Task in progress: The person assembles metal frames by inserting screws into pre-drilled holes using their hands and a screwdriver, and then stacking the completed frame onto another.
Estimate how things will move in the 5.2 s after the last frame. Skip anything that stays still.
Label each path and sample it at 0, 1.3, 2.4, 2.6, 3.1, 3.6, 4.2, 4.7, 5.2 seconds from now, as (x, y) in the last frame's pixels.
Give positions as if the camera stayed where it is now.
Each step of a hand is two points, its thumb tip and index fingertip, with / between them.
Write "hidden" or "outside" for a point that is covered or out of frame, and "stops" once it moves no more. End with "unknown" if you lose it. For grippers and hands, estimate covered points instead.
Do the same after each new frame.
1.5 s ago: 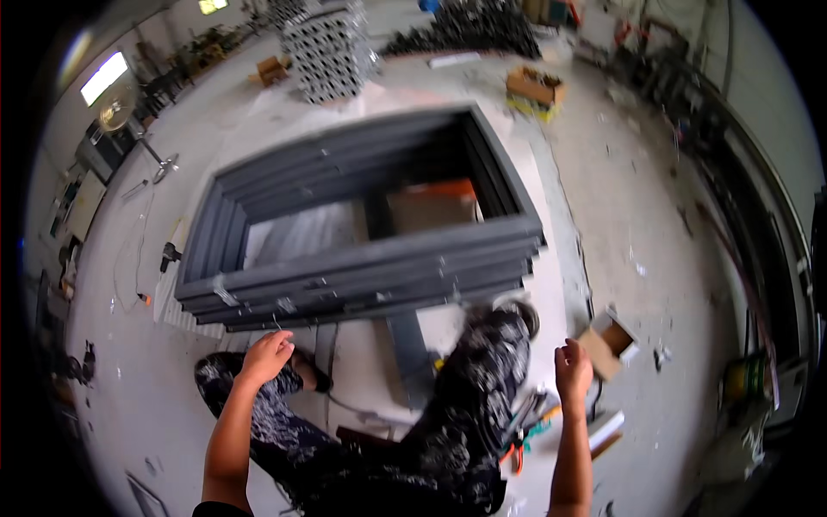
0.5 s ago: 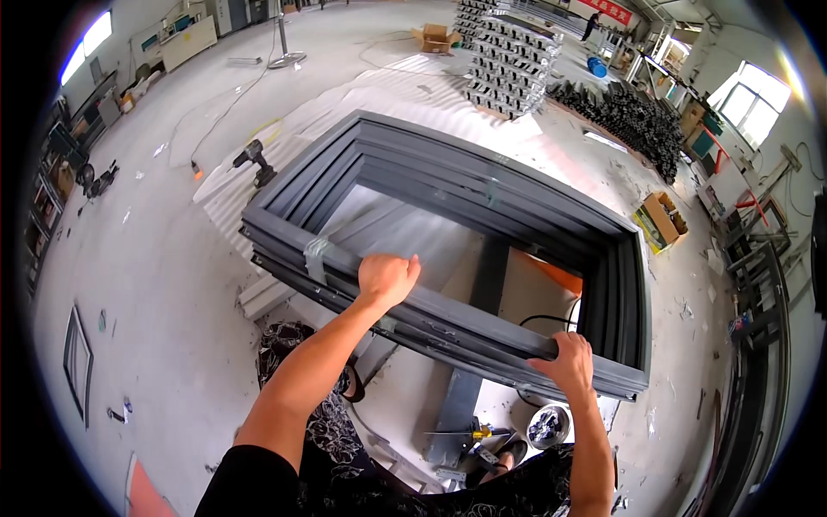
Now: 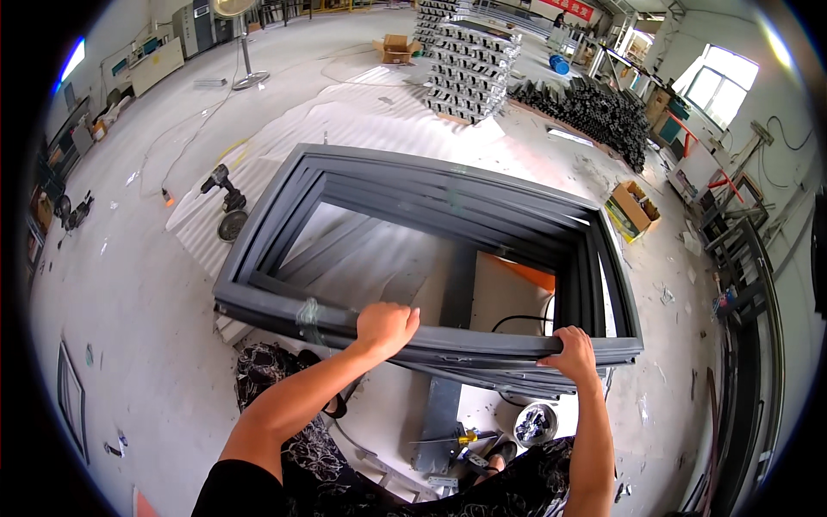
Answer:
dark gray metal window frame: (433, 256) (442, 293) (471, 307) (468, 305) (455, 304) (476, 320) stops
yellow T-handle screwdriver: (465, 439) (465, 439) (465, 439) (465, 439) (465, 439) (465, 439) hidden hidden (441, 433)
left hand: (417, 312)/(398, 325) (410, 347)/(391, 357) (407, 348)/(385, 357) (406, 354)/(385, 360) (393, 421)/(394, 415) (399, 403)/(406, 399) (391, 413)/(397, 400) (402, 419)/(398, 404) (407, 403)/(404, 399)
right hand: (540, 364)/(555, 338) (526, 411)/(541, 388) (519, 416)/(535, 393) (509, 417)/(523, 395) (508, 419)/(520, 394) (551, 443)/(553, 440) (457, 434)/(461, 425) (464, 435)/(468, 427) (447, 432)/(437, 419)

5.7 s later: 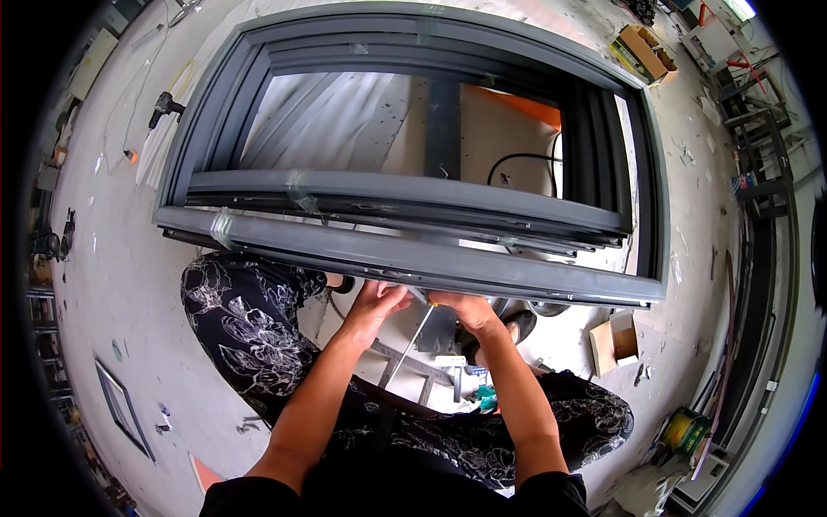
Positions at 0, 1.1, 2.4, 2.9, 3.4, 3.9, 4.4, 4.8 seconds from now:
dark gray metal window frame: (416, 145) (416, 145) (422, 165) (449, 167) (474, 190) (469, 178) (474, 177) (479, 179)
yellow T-handle screwdriver: (430, 308) (468, 315) (460, 327) hidden hidden hidden hidden (477, 280)
gray window handle: (413, 292) (390, 292) (415, 233) (412, 237) (377, 225) (342, 217) (361, 220) (365, 232)
left hand: (401, 284)/(400, 270) (359, 274)/(369, 265) (360, 275)/(389, 261) (357, 273)/(383, 263) (323, 265)/(346, 253) (297, 266)/(318, 252) (310, 265)/(332, 252) (319, 273)/(340, 260)
right hand: (430, 295)/(429, 287) (480, 291)/(471, 291) (465, 315)/(464, 309) (472, 293)/(468, 288) (531, 284)/(534, 283) (526, 292)/(529, 292) (527, 292)/(530, 292) (526, 304)/(529, 304)

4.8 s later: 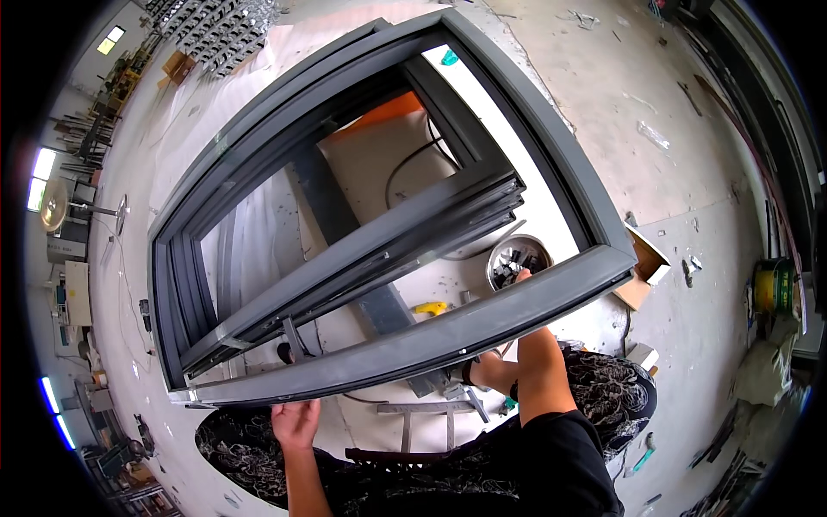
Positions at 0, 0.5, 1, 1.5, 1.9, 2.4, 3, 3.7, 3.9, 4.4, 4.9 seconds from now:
dark gray metal window frame: (375, 217) (341, 213) (272, 259) (264, 273) (268, 275) (282, 261) (264, 268) (266, 257) (265, 260) (263, 273) (262, 277)
gray window handle: (293, 340) (301, 325) (300, 328) (297, 333) (302, 334) (297, 334) (303, 339) (301, 327) (301, 330) (297, 338) (295, 339)
small silver screw: hidden hidden hidden hidden hidden hidden hidden (383, 418) (362, 430) (339, 392) (339, 385)
left hand: (279, 390)/(286, 373) (290, 377)/(297, 360) (294, 371)/(304, 357) (300, 375)/(309, 365) (297, 375)/(310, 359) (282, 381)/(291, 366) (288, 384)/(293, 372) (294, 371)/(309, 354) (295, 371)/(307, 357) (299, 379)/(303, 370) (300, 381)/(304, 373)
right hand: (513, 289)/(519, 286) (511, 262)/(515, 253) (374, 418)/(367, 412) (353, 400)/(345, 397) (424, 368)/(421, 364) (406, 349)/(405, 338) (413, 366)/(414, 359) (383, 414)/(382, 407) (366, 428)/(361, 419) (344, 395)/(341, 390) (347, 387)/(342, 385)

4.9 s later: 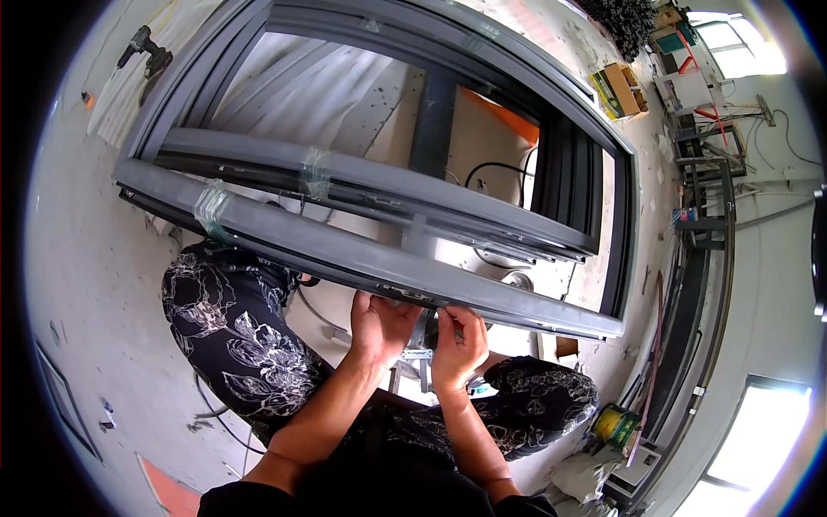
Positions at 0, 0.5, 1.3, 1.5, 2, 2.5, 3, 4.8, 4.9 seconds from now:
dark gray metal window frame: (403, 150) (399, 152) (383, 147) (376, 150) (376, 150) (390, 151) (437, 144) (391, 153) (391, 154)
left hand: (372, 277)/(395, 274) (370, 277)/(393, 274) (375, 279)/(395, 274) (376, 279)/(397, 274) (377, 278)/(397, 273) (375, 276)/(395, 272) (366, 267)/(386, 262) (372, 265)/(395, 251) (373, 265)/(395, 252)
right hand: (445, 313)/(451, 310) (445, 313)/(449, 311) (444, 302)/(455, 312) (447, 301)/(459, 311) (451, 317)/(455, 308) (439, 323)/(438, 305) (473, 320)/(471, 316) (526, 357)/(538, 347) (521, 358)/(536, 347)

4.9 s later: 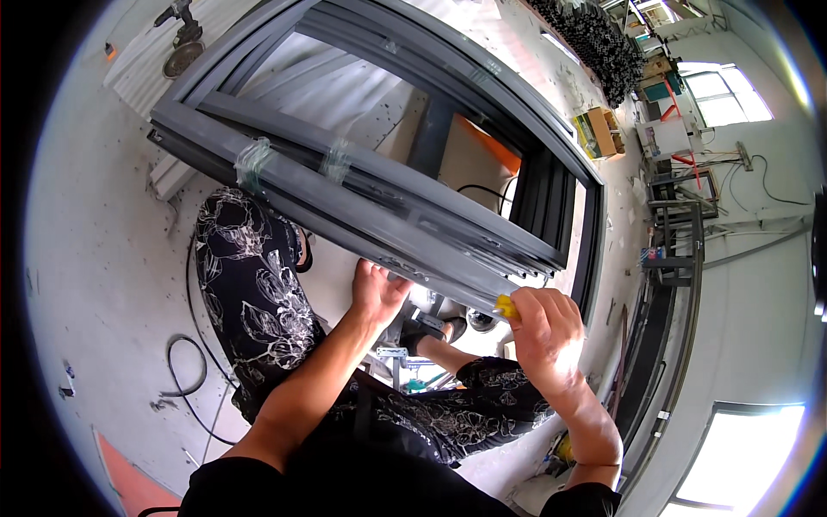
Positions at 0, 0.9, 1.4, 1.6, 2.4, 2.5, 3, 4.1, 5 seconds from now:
yellow T-handle screwdriver: (505, 306) (493, 303) (507, 290) (492, 294) (516, 284) (530, 303) (527, 328) (523, 325) (513, 326)
right hand: (507, 316)/(521, 297) (501, 311)/(503, 286) (517, 298)/(508, 259) (514, 295)/(505, 266) (523, 310)/(532, 270) (526, 323)/(543, 285) (521, 339)/(539, 317) (517, 338)/(538, 309) (508, 338)/(526, 303)

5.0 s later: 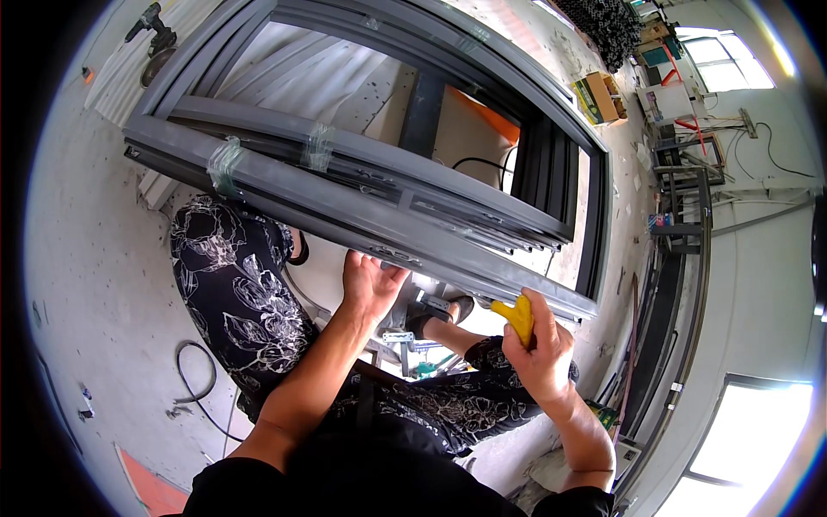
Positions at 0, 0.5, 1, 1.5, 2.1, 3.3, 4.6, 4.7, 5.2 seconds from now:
yellow T-handle screwdriver: (516, 314) (512, 315) (510, 314) (501, 324) (518, 327) (522, 327) (506, 334) stops
right hand: (511, 326)/(528, 289) (508, 325)/(528, 289) (510, 323)/(524, 289) (501, 330)/(514, 298) (515, 336)/(532, 303) (518, 338)/(536, 304) (503, 341)/(522, 307) stops

